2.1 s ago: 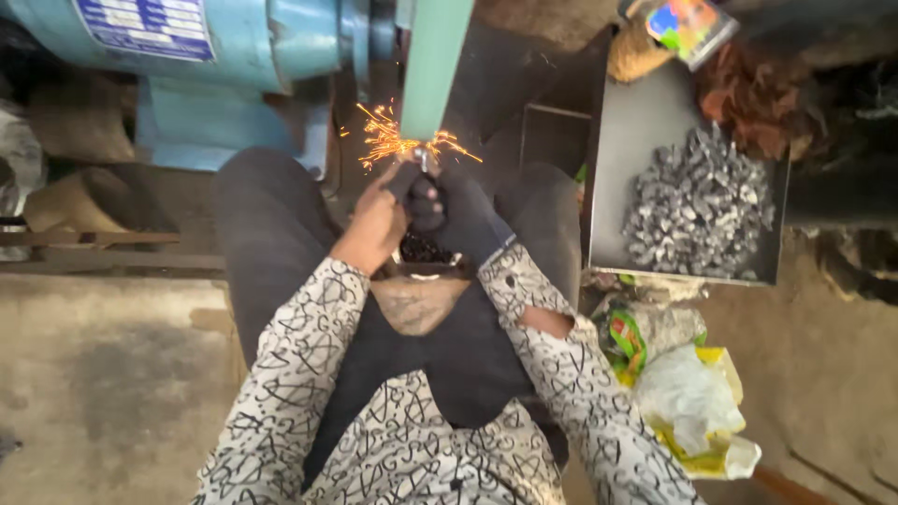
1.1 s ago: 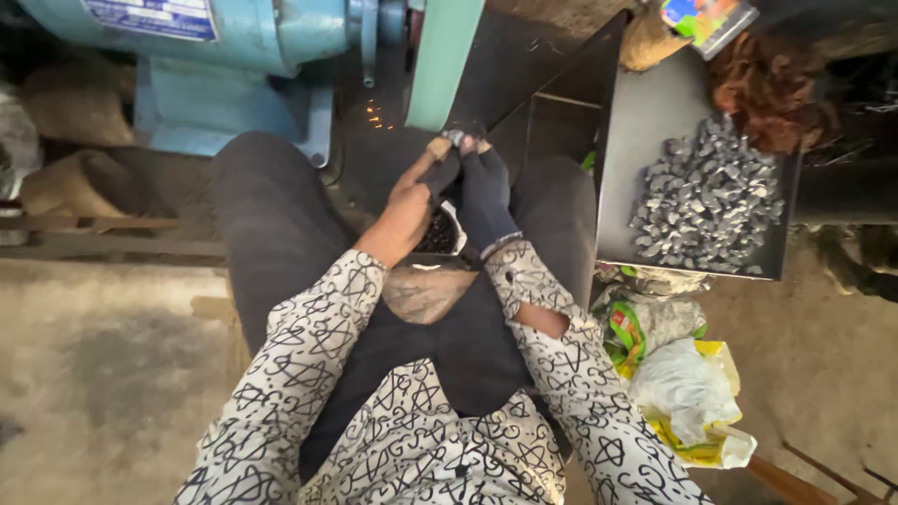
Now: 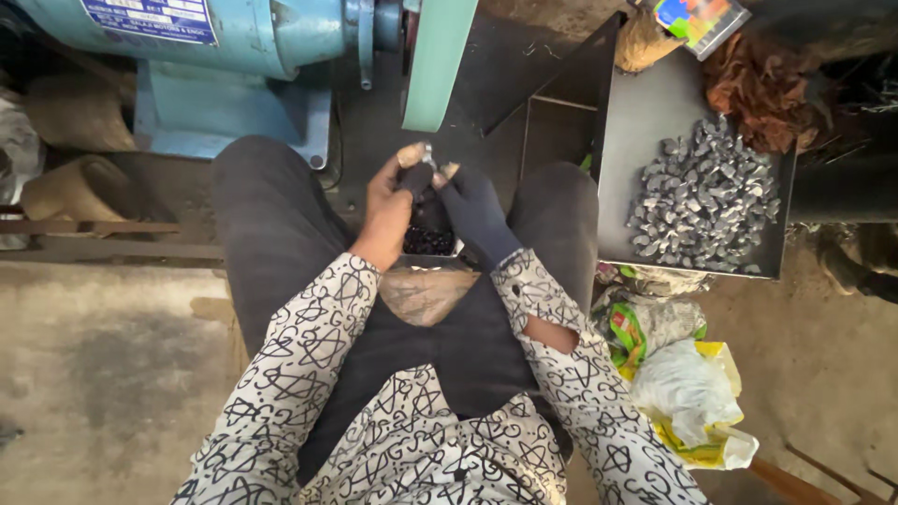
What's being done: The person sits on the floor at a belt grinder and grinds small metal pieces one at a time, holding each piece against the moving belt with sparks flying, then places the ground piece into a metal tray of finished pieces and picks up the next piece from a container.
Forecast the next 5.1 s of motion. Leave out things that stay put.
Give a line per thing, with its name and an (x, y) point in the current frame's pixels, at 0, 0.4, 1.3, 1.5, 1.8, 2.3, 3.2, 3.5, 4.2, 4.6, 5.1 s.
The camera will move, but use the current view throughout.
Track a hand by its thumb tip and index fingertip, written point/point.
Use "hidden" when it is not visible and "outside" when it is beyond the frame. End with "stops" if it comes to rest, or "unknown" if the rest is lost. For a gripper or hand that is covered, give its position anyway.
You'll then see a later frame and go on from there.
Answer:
small metal piece: hidden hidden hidden (421, 178) (411, 188) (422, 143) (441, 156) (429, 162) (436, 160) (424, 141) hidden
small metal piece: hidden hidden (649, 144) (649, 144) (649, 144) (649, 144) (649, 144) (649, 144) (649, 144) (649, 144) (551, 150)
left hand: (417, 186)/(423, 150) (418, 166)/(420, 150) (429, 219)/(455, 189) (410, 181)/(417, 166) (405, 166)/(415, 160) (414, 151)/(429, 145) (429, 170)/(436, 148) (407, 175)/(419, 151) (425, 182)/(431, 148) (415, 160)/(425, 145) (463, 245)/(483, 212)
right hand: (438, 178)/(438, 176) (428, 168)/(433, 169) (560, 128)/(555, 120) (419, 198)/(432, 183) (427, 190)/(416, 201) (428, 151)/(427, 168) (449, 156)/(440, 161) (431, 171)/(435, 161) (445, 179)/(447, 173) (430, 162)/(426, 170) (612, 125)/(637, 107)

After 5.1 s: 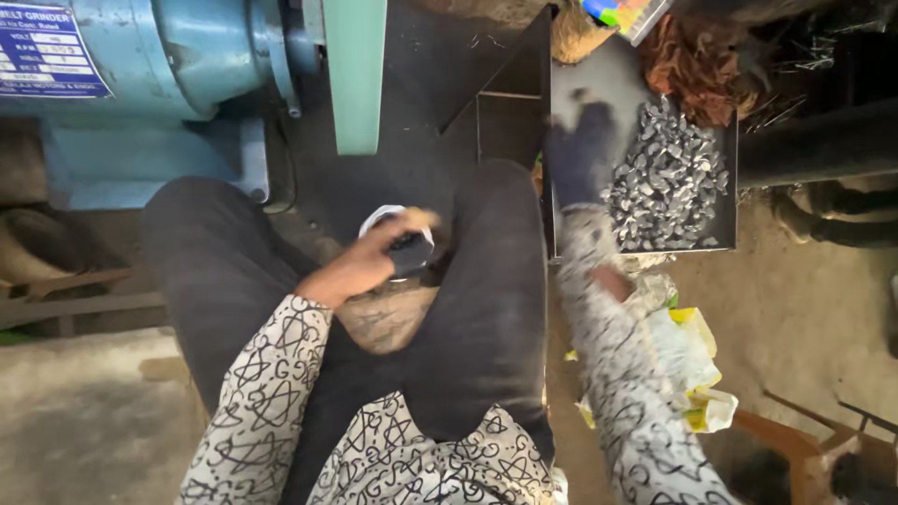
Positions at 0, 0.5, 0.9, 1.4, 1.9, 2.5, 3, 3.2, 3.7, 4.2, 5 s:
small metal piece: (498, 150) (400, 169) (364, 192) (365, 160) (367, 192) (382, 190) (384, 149) (388, 167) (373, 160) hidden hidden
left hand: (420, 259)/(436, 223) (379, 220)/(385, 168) (349, 188)/(356, 173) (355, 167)/(370, 167) (345, 190)/(349, 168) (365, 199)/(372, 168) (370, 189)/(374, 155) (374, 202)/(378, 163) (365, 179)/(368, 159) (387, 256)/(397, 218) (354, 191)/(356, 175)
right hand: (553, 119)/(575, 98) (419, 173)/(416, 169) (369, 204)/(359, 218) (372, 159)/(370, 176) (372, 186)/(364, 190) (391, 180)/(379, 195) (395, 139)/(385, 146) (398, 178)/(397, 182) (378, 183)/(379, 184) (585, 148)/(605, 134) (375, 206)/(367, 219)

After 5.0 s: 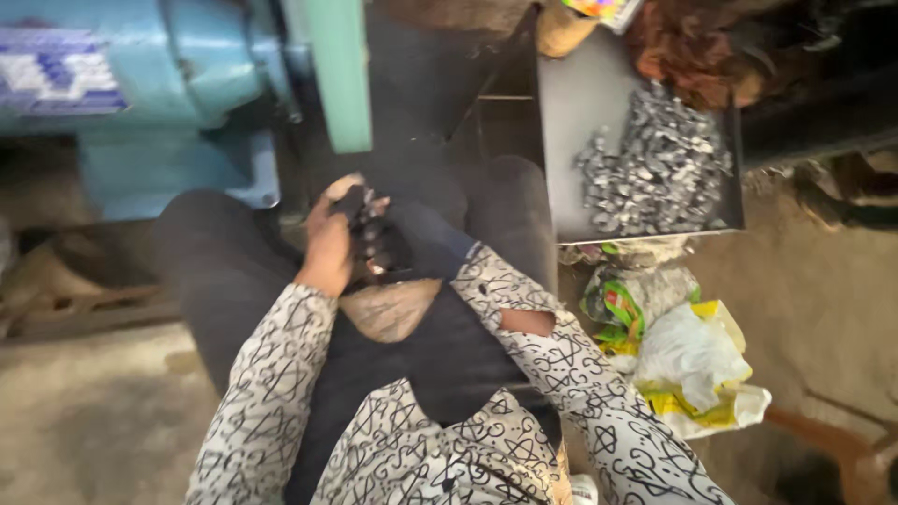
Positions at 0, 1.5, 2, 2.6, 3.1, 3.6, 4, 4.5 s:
small metal piece: (368, 201) (382, 193) (383, 154) (370, 163) (410, 226) hidden hidden hidden
small metal piece: hidden hidden hidden hidden hidden (403, 174) (358, 209) (365, 165)
left hand: (358, 192)/(360, 177) (374, 191)/(375, 168) (370, 183)/(374, 161) (366, 188)/(373, 162) (393, 246)/(398, 198) (388, 217)/(383, 174) (351, 192)/(358, 180) (360, 176)/(372, 168)
right hand: (378, 204)/(371, 217) (394, 176)/(383, 186) (390, 145)/(382, 151) (381, 180)/(378, 187) (508, 135)/(532, 116) (427, 160)/(426, 162) (371, 202)/(361, 216) (375, 170)/(368, 180)

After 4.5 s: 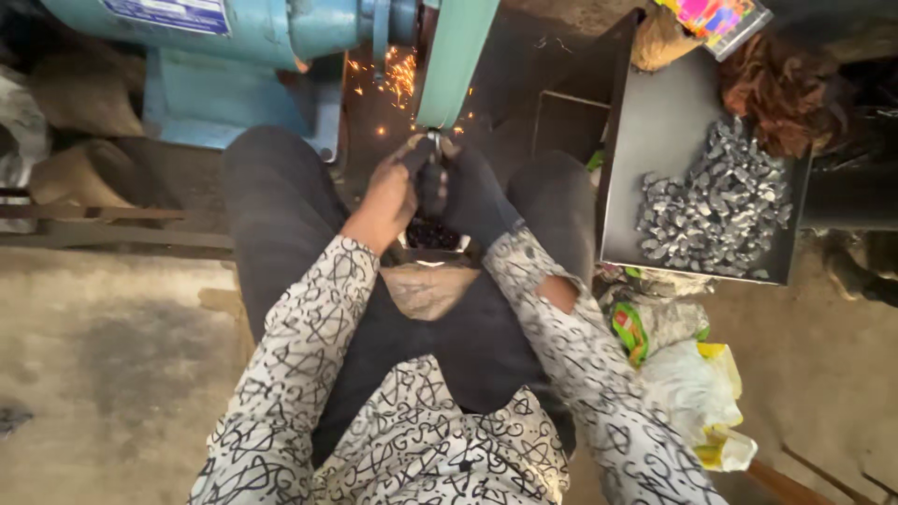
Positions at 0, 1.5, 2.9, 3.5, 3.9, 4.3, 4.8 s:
small metal piece: (434, 139) (453, 130) hidden hidden hidden hidden hidden
small metal piece: hidden hidden hidden (422, 178) (434, 136) (423, 182) (460, 133)
left hand: (426, 149)/(439, 143) (434, 161)/(446, 135) (432, 232)/(444, 198) (411, 163)/(417, 154) (424, 147)/(442, 142) (419, 169)/(430, 157) (444, 164)/(456, 137)
right hand: (442, 146)/(433, 154) (470, 122)/(460, 126) (650, 160)/(672, 147) (434, 187)/(419, 196) (430, 166)/(429, 159) (436, 177)/(437, 175) (471, 138)/(459, 140)

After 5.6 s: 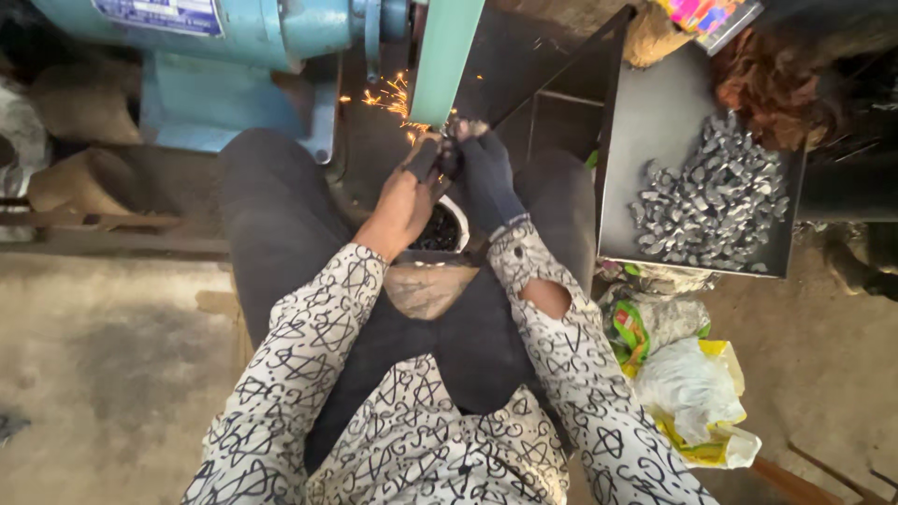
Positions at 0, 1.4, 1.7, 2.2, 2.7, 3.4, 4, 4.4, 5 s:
small metal piece: hidden hidden (429, 169) (414, 160) (429, 144) (456, 135) (439, 142) (444, 154) (430, 138)
left hand: (426, 150)/(437, 136) (436, 222)/(461, 186) (412, 170)/(421, 152) (405, 152)/(415, 144) (421, 153)/(434, 145) (441, 168)/(451, 138) (419, 154)/(429, 137) (435, 168)/(441, 141) (425, 158)/(435, 142)
right hand: (463, 126)/(453, 132) (629, 148)/(632, 146) (440, 178)/(461, 159) (430, 166)/(419, 172) (438, 146)/(431, 168) (467, 134)/(454, 136) (445, 138)/(444, 143) (456, 162)/(453, 166) (435, 159)/(434, 157)

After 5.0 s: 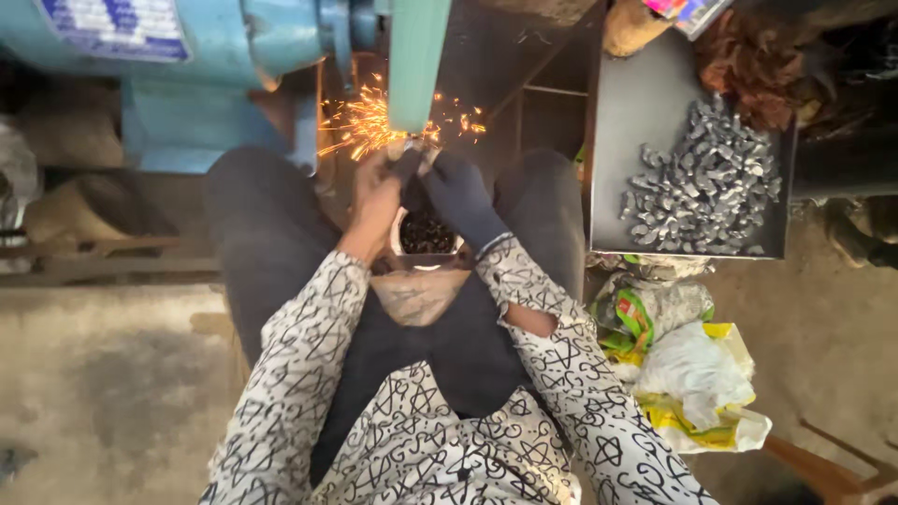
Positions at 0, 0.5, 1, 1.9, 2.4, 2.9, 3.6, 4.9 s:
small metal piece: hidden hidden (436, 160) (413, 140) (410, 178) (429, 136) (420, 162) (434, 177)
left hand: (410, 164)/(420, 147) (458, 286)/(488, 245) (416, 176)/(428, 156) (403, 151)/(421, 152) (394, 170)/(401, 156) (413, 172)/(422, 140) (401, 160)/(410, 151) (415, 199)/(427, 161)
right hand: (420, 164)/(420, 162) (615, 198)/(636, 181) (451, 157)/(454, 139) (418, 142)/(415, 155) (418, 183)/(424, 170) (438, 140)/(430, 145) (420, 165)/(423, 158) (457, 179)/(467, 164)

